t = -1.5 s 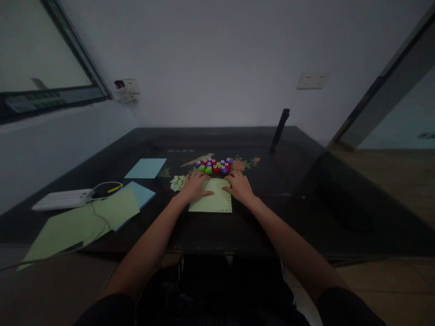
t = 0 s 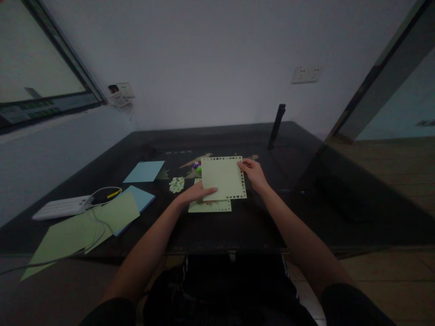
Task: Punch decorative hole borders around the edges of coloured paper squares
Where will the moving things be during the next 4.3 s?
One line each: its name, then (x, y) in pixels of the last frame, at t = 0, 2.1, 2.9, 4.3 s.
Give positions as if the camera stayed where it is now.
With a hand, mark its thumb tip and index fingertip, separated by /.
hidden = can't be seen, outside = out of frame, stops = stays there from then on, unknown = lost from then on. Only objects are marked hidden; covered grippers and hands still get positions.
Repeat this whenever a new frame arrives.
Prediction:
light green paper square with punched border: (223, 178) (197, 157) (219, 154) (229, 159)
small purple craft punch: hidden (229, 157) (241, 171) (240, 175)
left hand: (216, 190)/(217, 185) (207, 173)/(207, 172) (230, 174)/(232, 179) (233, 179)/(234, 183)
right hand: (237, 164)/(237, 165) (226, 163)/(228, 160) (243, 173)/(241, 167) (238, 178)/(241, 177)

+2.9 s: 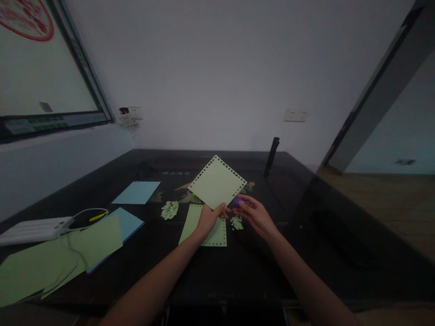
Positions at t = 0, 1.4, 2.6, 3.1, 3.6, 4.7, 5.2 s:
light green paper square with punched border: (217, 182) (227, 187) stops
left hand: (227, 204)/(229, 209) (230, 210)/(231, 214) (232, 210)/(231, 215) stops
right hand: (241, 204)/(239, 197) (235, 209)/(238, 208) stops

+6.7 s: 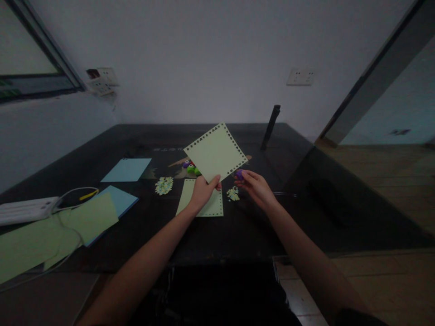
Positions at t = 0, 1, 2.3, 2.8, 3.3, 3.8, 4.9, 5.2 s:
light green paper square with punched border: (215, 153) (218, 152) (210, 150) (208, 150) (214, 153) (221, 156) (235, 167) (243, 167)
small purple craft punch: (239, 175) (241, 181) (241, 179) (248, 164) stops
left hand: (219, 176)/(219, 188) (218, 175)/(215, 187) (212, 170)/(213, 182) (210, 170)/(212, 180) (214, 173)/(214, 184) (219, 176)/(219, 188) (219, 177)/(218, 179) (223, 177)/(219, 170)
right hand: (242, 173)/(239, 173) (240, 172)/(241, 186) (237, 179)/(235, 176) (243, 168)/(245, 165) (247, 164)/(248, 160) (252, 157)/(252, 157) (251, 173)/(252, 175) (261, 174)/(261, 174)

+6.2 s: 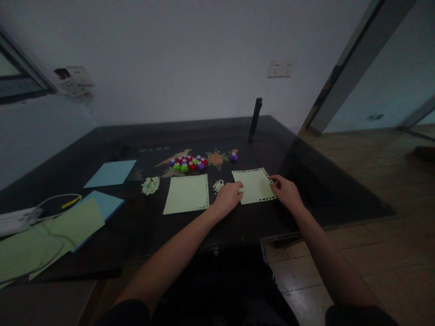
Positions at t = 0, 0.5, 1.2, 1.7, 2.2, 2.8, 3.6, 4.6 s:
left hand: (241, 192)/(243, 188) (242, 192)/(243, 187) (232, 181)/(237, 179) (181, 177)/(185, 175) (185, 180)/(188, 175) (190, 184)/(189, 175) (189, 184)/(189, 173) (182, 173)/(176, 162)
right hand: (273, 185)/(269, 179) (273, 185)/(269, 180) (274, 180)/(270, 176) (221, 171)/(218, 170) (208, 177)/(206, 173) (203, 182)/(202, 175) (206, 179)/(203, 176) (206, 174)/(209, 175)

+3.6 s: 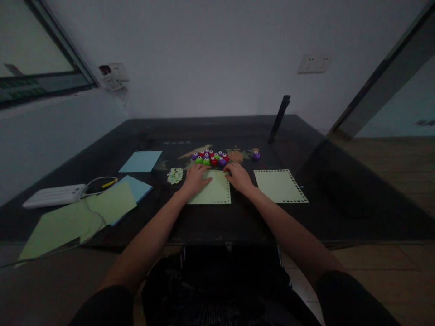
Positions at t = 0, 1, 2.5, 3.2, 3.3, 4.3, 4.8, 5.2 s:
light green paper square with punched border: (210, 187) (212, 181) (224, 158) (226, 158) (225, 158) (241, 150) (255, 149) (253, 152)
left hand: (210, 179)/(211, 168) (205, 167)/(201, 156) (212, 170)/(213, 170) (213, 170)/(214, 170) (213, 170)/(214, 170) (196, 161)/(197, 158) (200, 163)/(199, 157) (200, 163)/(199, 158)
right hand: (227, 175)/(224, 172) (228, 170)/(231, 171) (235, 167)/(234, 166) (234, 170)/(235, 171) (234, 170)/(235, 172) (247, 165)/(247, 165) (256, 166)/(256, 167) (253, 169)/(255, 169)

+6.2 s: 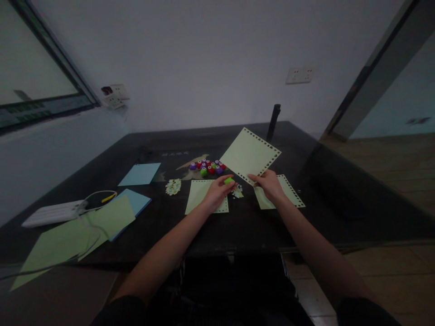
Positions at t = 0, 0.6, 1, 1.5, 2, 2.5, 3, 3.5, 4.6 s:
light green paper square with punched border: (250, 157) (249, 155) (248, 155) (246, 156) (242, 160) stops

